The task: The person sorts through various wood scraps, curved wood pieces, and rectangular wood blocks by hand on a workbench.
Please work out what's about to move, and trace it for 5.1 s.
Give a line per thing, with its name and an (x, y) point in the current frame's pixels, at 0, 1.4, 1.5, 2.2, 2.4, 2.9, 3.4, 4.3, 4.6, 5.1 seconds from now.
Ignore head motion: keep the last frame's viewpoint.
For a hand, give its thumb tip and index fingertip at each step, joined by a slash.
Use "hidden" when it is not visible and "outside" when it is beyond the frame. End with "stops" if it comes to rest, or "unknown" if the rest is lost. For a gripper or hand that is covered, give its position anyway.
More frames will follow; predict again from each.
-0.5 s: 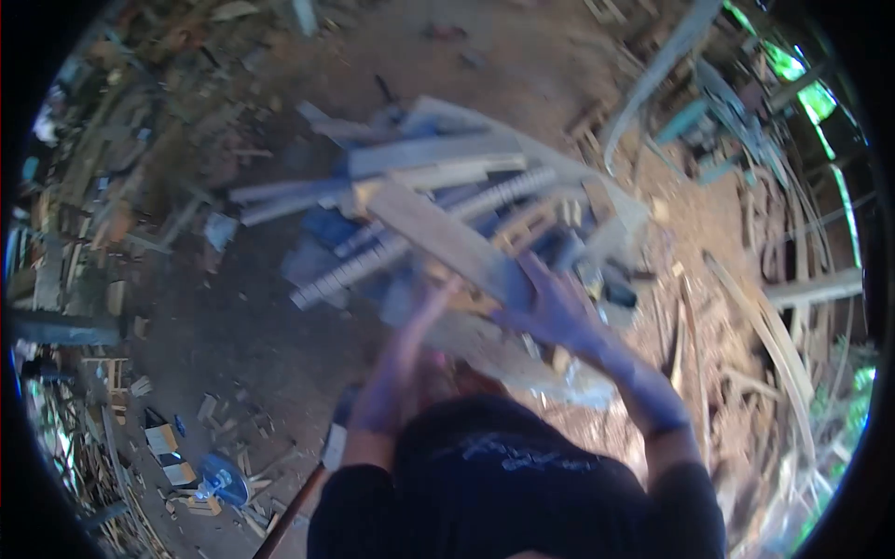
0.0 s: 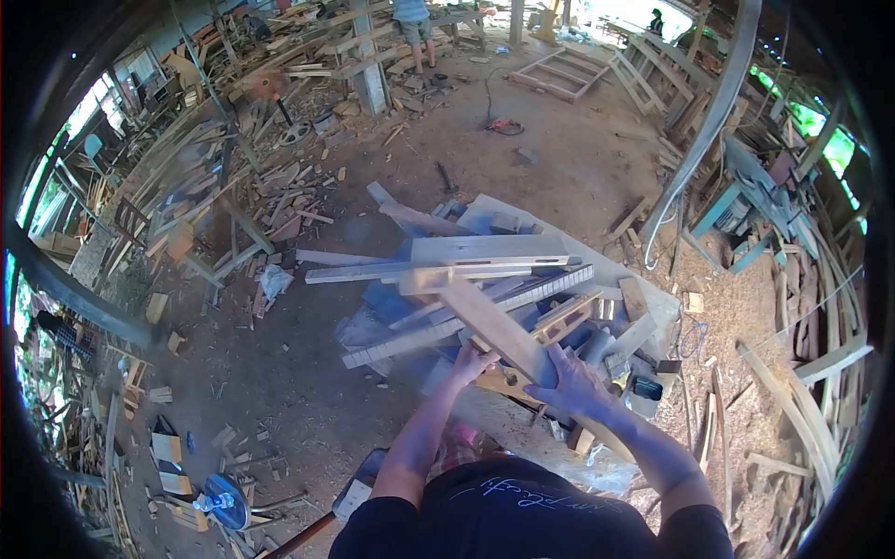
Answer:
long rectangular wood plank: (529, 355) (562, 380) (558, 367) (582, 365) (583, 354) (549, 354) (543, 366) (558, 379) (586, 399) (597, 412)
short wooden stick with gray end: (481, 345) (485, 342) (484, 339) (485, 342) (486, 343) hidden hidden hidden (518, 354) (533, 359)
left hand: (500, 352)/(495, 342) (506, 351)/(500, 350) (504, 346)/(500, 346) (506, 350)/(500, 346) (507, 350)/(500, 346) (503, 354)/(500, 339) (503, 358)/(497, 352) (523, 361)/(522, 349) (531, 369)/(528, 358) (549, 383)/(548, 367)
right hand: (529, 396)/(549, 355) (556, 412)/(573, 369) (554, 409)/(575, 370) (578, 391)/(596, 356) (576, 391)/(595, 345) (548, 388)/(561, 346) (550, 399)/(557, 352) (559, 409)/(579, 361) (576, 427)/(594, 393) (585, 444)/(605, 421)

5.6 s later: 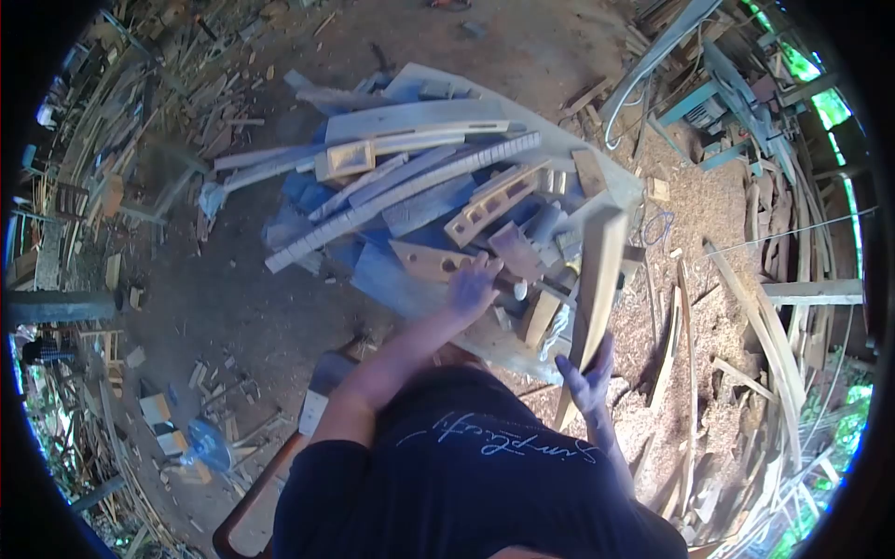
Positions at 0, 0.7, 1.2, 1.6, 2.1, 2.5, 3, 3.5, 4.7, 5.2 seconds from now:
long rectangular wood plank: (592, 310) (557, 324) (541, 346) (538, 335) (493, 299) (470, 281) (494, 265) (422, 256) (511, 265) (495, 272)
short wooden stick with gray end: (496, 282) (501, 283) (479, 291) (471, 277) (441, 265) (417, 254) (386, 242) (383, 261) (436, 248) (417, 247)
left hand: (495, 287)/(498, 266) (497, 288)/(496, 270) (483, 287)/(487, 271) (482, 276)/(476, 269) (446, 260)/(444, 248) (432, 256)/(429, 236) (416, 247)/(410, 248) (407, 260)/(400, 246) (456, 255)/(450, 249) (442, 254)/(436, 247)
right hand: (558, 359)/(583, 330) (539, 363)/(564, 329) (529, 376)/(553, 346) (524, 370)/(550, 338) (490, 339)/(513, 291) (478, 319)/(491, 264) (486, 297)/(510, 256) (425, 304)/(441, 240) (493, 306)/(528, 270) (479, 307)/(509, 291)

